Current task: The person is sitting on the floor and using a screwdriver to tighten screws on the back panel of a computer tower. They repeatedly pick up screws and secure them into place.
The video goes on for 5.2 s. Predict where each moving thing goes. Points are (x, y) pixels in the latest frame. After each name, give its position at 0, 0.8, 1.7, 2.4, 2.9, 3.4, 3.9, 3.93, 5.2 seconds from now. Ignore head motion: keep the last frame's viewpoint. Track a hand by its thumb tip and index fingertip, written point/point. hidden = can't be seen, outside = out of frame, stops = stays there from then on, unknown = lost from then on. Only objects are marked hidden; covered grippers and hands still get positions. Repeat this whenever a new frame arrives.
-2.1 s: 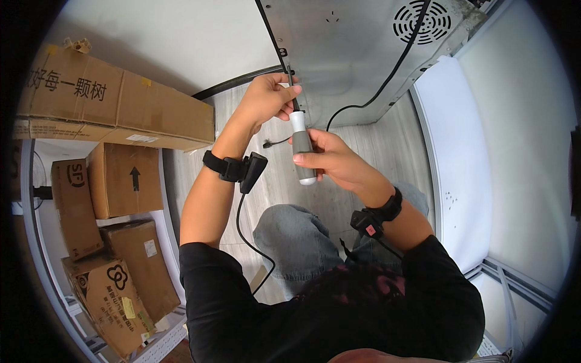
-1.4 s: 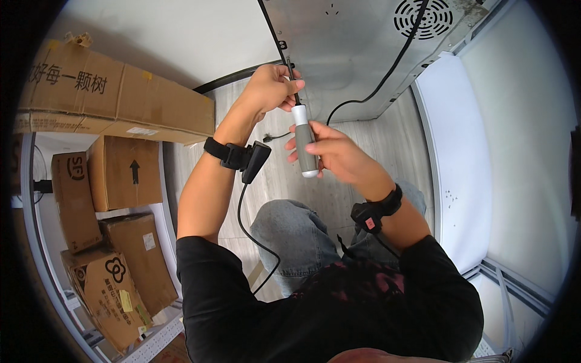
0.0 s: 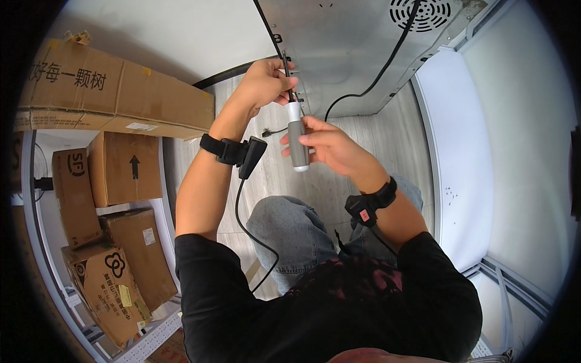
gray and white handled screwdriver: (295, 121) (301, 125) (453, 161) (464, 202) (476, 172) (363, 114) (306, 110) (305, 107) (299, 103)
small metal screw: hidden (286, 56) (430, 119) (443, 179) hidden hidden hidden hidden hidden
left hand: (296, 80)/(295, 70) (293, 74)/(288, 62) (429, 116)/(431, 118) (442, 178)/(444, 177) (431, 160)/(431, 155) (313, 61)/(338, 63) (286, 49)/(306, 51) (287, 46)/(307, 48) (287, 42)/(303, 36)
right hand: (297, 137)/(289, 128) (304, 142)/(293, 133) (462, 178)/(450, 166) (464, 213)/(462, 204) (478, 188)/(473, 174) (390, 140)/(363, 126) (314, 137)/(304, 120) (313, 134)/(304, 118) (310, 127)/(292, 112)

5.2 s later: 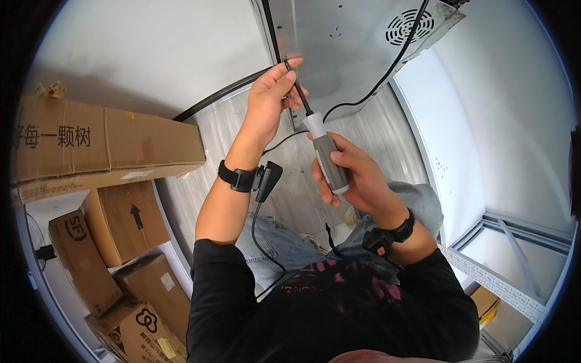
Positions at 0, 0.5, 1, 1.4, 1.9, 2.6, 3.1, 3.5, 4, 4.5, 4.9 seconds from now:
gray and white handled screwdriver: (317, 129) (316, 127) (319, 125) (316, 124) (309, 128) (312, 129) (311, 129) (307, 130) (308, 130) (308, 132) (312, 140)
left hand: (292, 71)/(302, 62) (292, 70)/(303, 61) (293, 69)/(303, 61) (292, 67)/(301, 61) (300, 73)/(298, 64) (304, 77)/(304, 68) (296, 74)/(297, 67) (298, 75)/(297, 67) (297, 75)/(297, 65) (299, 79)/(298, 66) (283, 70)/(295, 69)
right hand: (336, 151)/(312, 138) (337, 150)/(310, 138) (342, 147)/(313, 137) (341, 144)/(308, 137) (309, 158)/(310, 133) (325, 158)/(309, 142) (331, 157)/(310, 141) (319, 163)/(306, 146) (323, 162)/(311, 156) (323, 162)/(314, 152) (326, 172)/(320, 161)

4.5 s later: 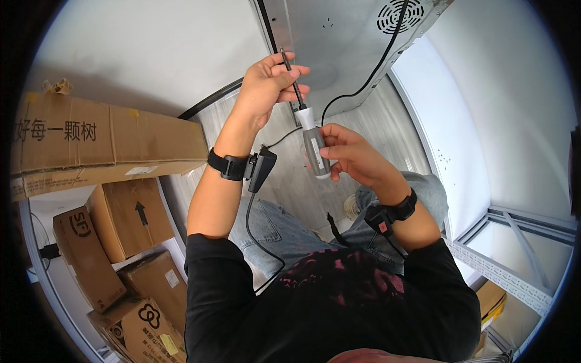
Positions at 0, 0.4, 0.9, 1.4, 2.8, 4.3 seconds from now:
gray and white handled screwdriver: (306, 120) (309, 127) (363, 119) (438, 131) (458, 140) (363, 124)
small metal screw: (281, 50) (281, 59) (313, 90) (413, 112) hidden hidden
left hand: (296, 69)/(294, 58) (280, 61)/(292, 61) (303, 88)/(312, 88) (406, 109)/(408, 110) (427, 145)/(430, 139) (344, 103)/(350, 104)
right hand: (321, 148)/(313, 139) (325, 158)/(318, 148) (392, 132)/(381, 127) (449, 137)/(444, 135) (466, 149)/(461, 146) (377, 129)/(372, 131)

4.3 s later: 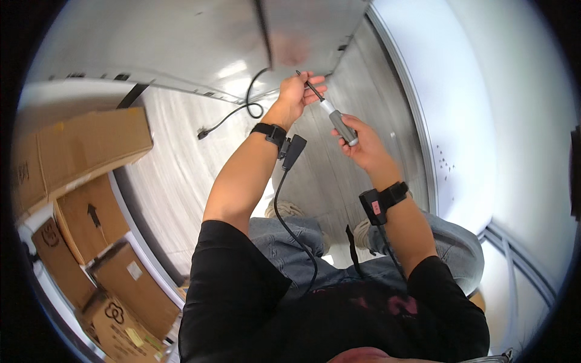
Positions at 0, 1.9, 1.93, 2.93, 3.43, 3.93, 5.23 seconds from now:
gray and white handled screwdriver: (328, 107) (348, 105) (350, 104) (346, 104) stops
left hand: (302, 74)/(313, 75) (343, 69)/(338, 69) stops
right hand: (347, 118)/(340, 119) (350, 124)/(353, 116) (349, 124)/(354, 115) (349, 121)/(348, 115) (348, 119)/(347, 112) (350, 118)/(347, 112) (345, 122)/(346, 119)

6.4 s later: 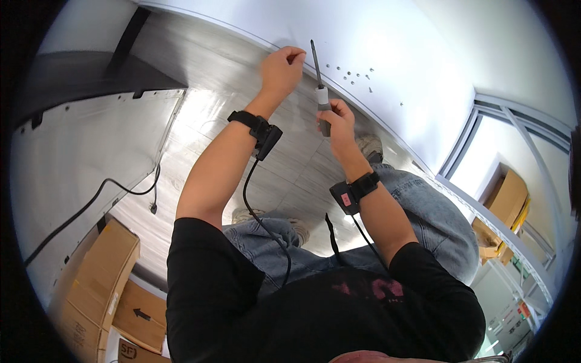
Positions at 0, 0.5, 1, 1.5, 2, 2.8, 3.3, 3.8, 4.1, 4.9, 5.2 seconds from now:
gray and white handled screwdriver: (321, 93) (335, 94) (264, 95) (199, 156) (162, 217) (149, 214) (148, 215) (147, 215) (147, 215) (145, 223) (147, 220)
small metal screw: (304, 54) (328, 66) hidden hidden hidden hidden hidden hidden hidden hidden hidden
left hand: (304, 56)/(303, 55) (322, 67)/(324, 64) (235, 69)/(246, 64) (163, 135)/(170, 125) (128, 210)/(127, 199) (117, 202)/(118, 194) (117, 202)/(116, 194) stops
right hand: (320, 113)/(321, 106) (332, 112)/(333, 104) (267, 114)/(267, 105) (207, 170)/(208, 164) (171, 225)/(172, 223) (162, 223)/(160, 223) (160, 226)/(157, 227) (159, 229)/(157, 225) (159, 237)/(156, 220) (158, 244)/(156, 234) (157, 240)/(157, 231)

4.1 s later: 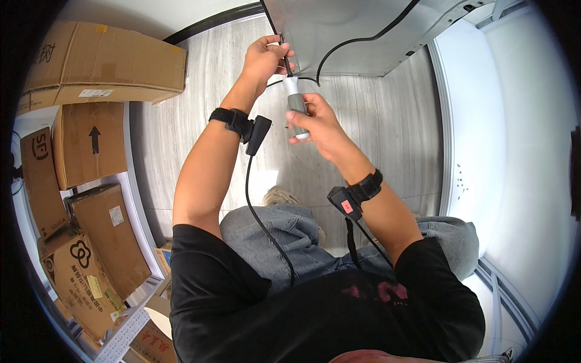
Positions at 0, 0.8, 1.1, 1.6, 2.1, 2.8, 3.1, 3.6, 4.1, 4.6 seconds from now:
left hand: (286, 44)/(281, 40) (282, 44)/(282, 40) (279, 44)/(283, 39) (285, 45)/(280, 39) (281, 45)/(279, 38) (281, 46)/(282, 39) (274, 40)/(281, 38) (276, 37)/(281, 39) (277, 36)/(281, 37) (286, 42)/(285, 39)
right hand: (291, 113)/(293, 101) (287, 116)/(282, 108) (289, 112)/(284, 108) (287, 116)/(289, 105) (286, 117)/(288, 103) (284, 119)/(296, 103) (287, 116)/(299, 101) (286, 116)/(295, 103) (293, 106)/(295, 100) (287, 110)/(297, 97)

